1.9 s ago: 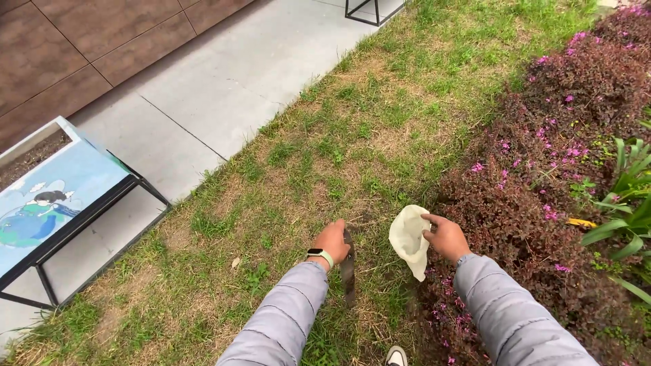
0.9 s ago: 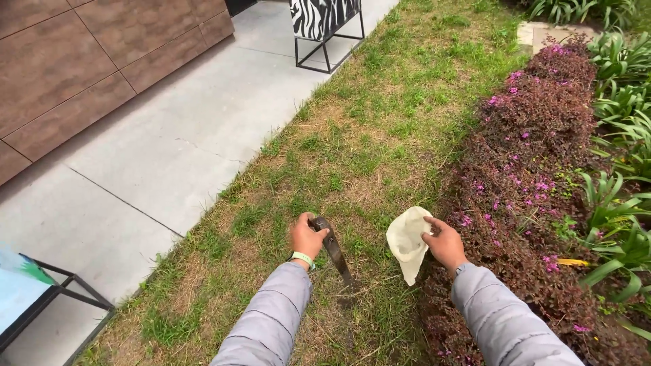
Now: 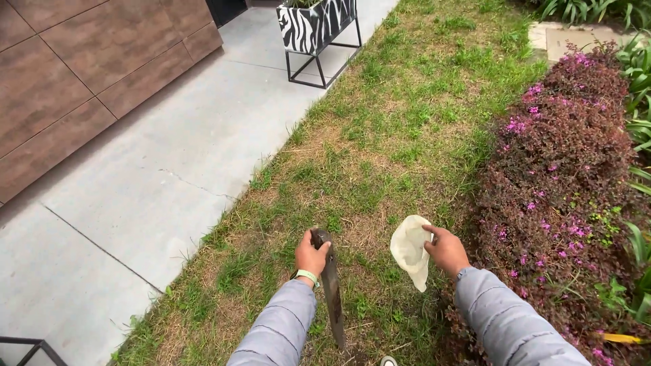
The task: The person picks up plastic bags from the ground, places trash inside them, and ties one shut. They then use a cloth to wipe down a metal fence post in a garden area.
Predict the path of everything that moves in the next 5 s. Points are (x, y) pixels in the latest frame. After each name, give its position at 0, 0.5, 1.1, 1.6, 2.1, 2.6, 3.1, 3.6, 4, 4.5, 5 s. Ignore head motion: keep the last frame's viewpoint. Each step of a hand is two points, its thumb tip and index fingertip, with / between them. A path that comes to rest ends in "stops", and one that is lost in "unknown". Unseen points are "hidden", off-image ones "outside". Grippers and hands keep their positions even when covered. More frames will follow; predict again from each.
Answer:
dark metal machete: (332, 288) (354, 177) (361, 98) (382, 62) (406, 33) (416, 19) (420, 10) (434, 3) (445, 9) (447, 4) (445, 3)
pale yellowish plastic bag: (411, 249) (424, 204) (408, 129) (426, 96) (439, 43) (428, 12) outside outside outside outside outside
left hand: (327, 243)/(315, 230) (362, 178)/(356, 164) (363, 103)/(363, 92) (385, 67)/(384, 57) (409, 37)/(408, 28) (417, 22)/(420, 13) (421, 12)/(425, 5) (433, 4)/(438, 0) (449, 4)/(454, 0) outside outside
right hand: (426, 244)/(423, 228) (434, 186)/(431, 184) (424, 117)/(420, 111) (434, 78)/(436, 80) (438, 34)/(435, 35) (422, 1)/outside outside outside outside outside outside

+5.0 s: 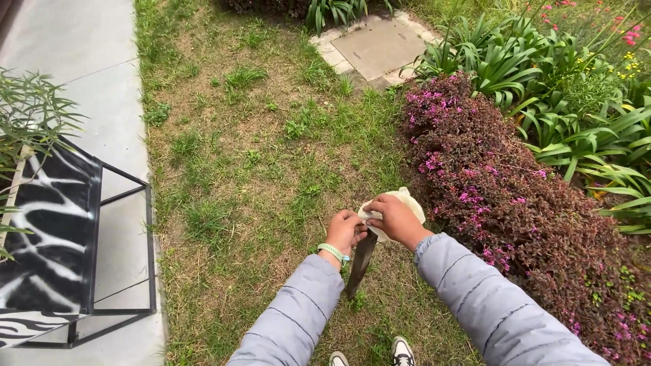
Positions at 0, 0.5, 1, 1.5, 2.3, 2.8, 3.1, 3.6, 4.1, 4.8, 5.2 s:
dark metal machete: (362, 259) (367, 260) (377, 257) (373, 257) (376, 248) (339, 235) (300, 200) (301, 149) (311, 111) (308, 93) (299, 84)
pale yellowish plastic bag: (397, 210) (392, 205) (385, 198) (374, 189) (371, 188) (335, 166) (296, 139) (307, 103) (315, 62) (312, 49) (304, 48)
left hand: (362, 218)/(360, 217) (365, 211)/(356, 209) (372, 214)/(371, 210) (371, 220)/(368, 205) (360, 240)/(345, 226) (288, 223)/(281, 202) (250, 211)/(244, 192) (250, 176)/(247, 162) (266, 132)/(264, 122) (272, 107)/(273, 103) (269, 91)/(271, 87)
right hand: (369, 223)/(369, 212) (374, 222)/(370, 211) (390, 214)/(387, 213) (384, 219)/(372, 206) (375, 219)/(376, 191) (334, 197)/(332, 169) (301, 161)/(300, 133) (307, 130)/(310, 108) (312, 85)/(314, 63) (310, 69)/(311, 51) (302, 62)/(302, 47)

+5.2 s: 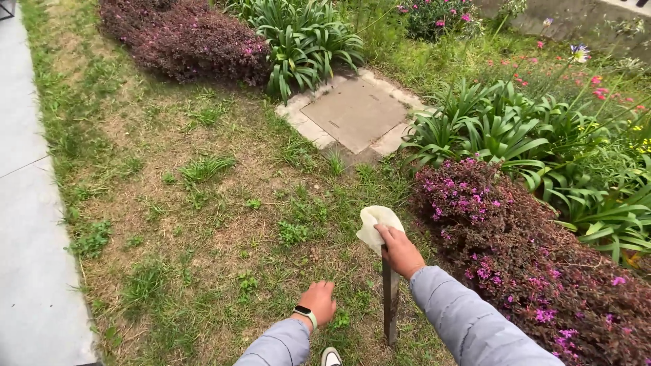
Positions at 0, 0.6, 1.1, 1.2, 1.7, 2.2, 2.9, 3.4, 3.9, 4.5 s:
dark metal machete: (391, 293) (382, 215) (396, 171) (400, 161) (402, 144) (382, 124) (388, 92) (397, 63) (393, 47) (391, 19)
pale yellowish plastic bag: (378, 227) (395, 163) (393, 123) (396, 117) (396, 102) (387, 86) (402, 62) (400, 35) (398, 21) outside
left hand: (336, 300)/(333, 287) (325, 261)/(326, 247) (342, 186)/(339, 174) (346, 163)/(344, 149) (351, 143)/(348, 130) (339, 95)/(342, 82) (330, 81)/(334, 71) (355, 64)/(357, 55) (357, 49)/(360, 41) (361, 15)/(364, 9)
right hand: (382, 250)/(376, 226) (389, 189)/(391, 164) (400, 153)/(390, 127) (400, 134)/(393, 124) (396, 116)/(392, 113) (391, 107)/(386, 89) (398, 83)/(399, 70) (402, 48)/(403, 31) (398, 33)/(399, 16) (402, 13)/outside

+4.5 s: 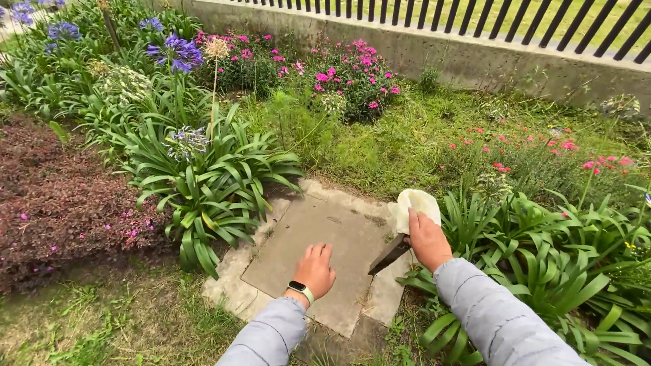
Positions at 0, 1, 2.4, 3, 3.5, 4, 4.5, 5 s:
dark metal machete: (390, 254) (396, 179) (388, 84) (417, 73) (427, 62) (427, 61) (435, 57) (455, 33)
pale yellowish plastic bag: (417, 209) (424, 137) (412, 65) (441, 54) (454, 42) (459, 40) (468, 39) (479, 18)
left hand: (331, 267)/(331, 248) (358, 170)/(362, 157) (355, 102)/(363, 94) (392, 54)/(392, 43) (402, 44)/(404, 37) (414, 32)/(420, 24) (430, 28)/(437, 20) (453, 20)/(460, 13)
right hand: (405, 239)/(411, 208) (408, 152)/(417, 136) (401, 80)/(410, 62) (427, 65)/(437, 50) (439, 50)/(451, 38) (447, 47)/(459, 36) (455, 43)/(469, 34) (468, 22)/(480, 15)

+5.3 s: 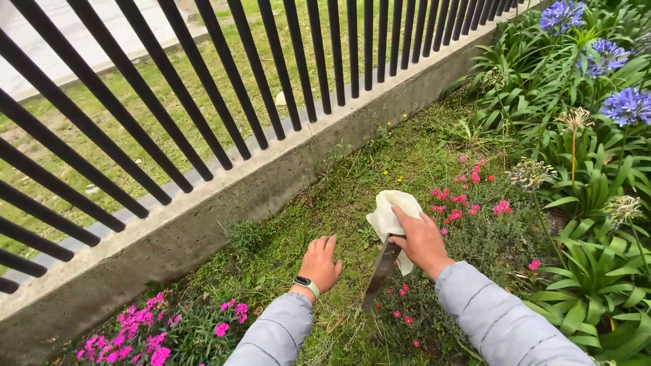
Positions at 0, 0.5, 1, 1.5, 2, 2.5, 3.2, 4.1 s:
dark metal machete: (381, 270) (360, 208) (351, 179) (362, 152) (368, 115) (377, 70) (384, 55) (417, 41)
pale yellowish plastic bag: (394, 217) (383, 177) (374, 148) (386, 117) (393, 82) (402, 47) (405, 34) (437, 24)
left hand: (339, 261)/(335, 238) (317, 202)/(317, 184) (314, 162)/(317, 146) (342, 125)/(345, 112) (361, 104)/(364, 92) (365, 76)/(370, 65) (375, 51)/(379, 46) (425, 31)/(422, 35)
right hand: (392, 240)/(395, 206) (372, 198)/(378, 175) (360, 162)/(369, 143) (372, 128)/(382, 111) (380, 92)/(390, 76) (388, 60)/(399, 46) (393, 44)/(402, 32) (425, 32)/(432, 21)

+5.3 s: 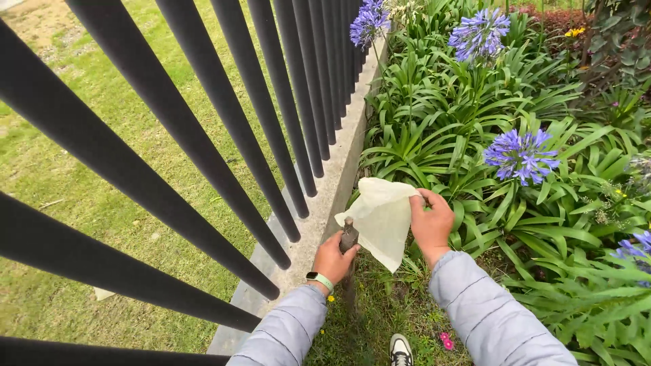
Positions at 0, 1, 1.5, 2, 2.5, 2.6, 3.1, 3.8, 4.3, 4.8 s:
dark metal machete: (350, 256) (338, 182) (333, 118) (353, 62) (363, 77) (360, 88) (357, 95) (350, 130) (343, 151) (361, 182)
pale yellowish plastic bag: (381, 217) (407, 177) (391, 139) (397, 120) (401, 106) (399, 110) (392, 116) (394, 140) (399, 176) (420, 189)
left hand: (358, 245)/(343, 233) (338, 167)/(321, 163) (338, 109)/(332, 101) (354, 62)/(349, 51) (362, 82)/(356, 75) (361, 91)/(355, 84) (359, 97)/(353, 91) (350, 133)/(346, 126) (345, 151)/(339, 144) (361, 182)/(352, 172)
right hand: (415, 196)/(415, 191) (416, 165)/(417, 164) (400, 135)/(401, 133) (407, 105)/(407, 104) (404, 107)/(403, 106) (404, 108)/(403, 107) (398, 115)/(397, 113) (401, 140)/(400, 138) (412, 166)/(411, 164) (428, 183)/(426, 180)

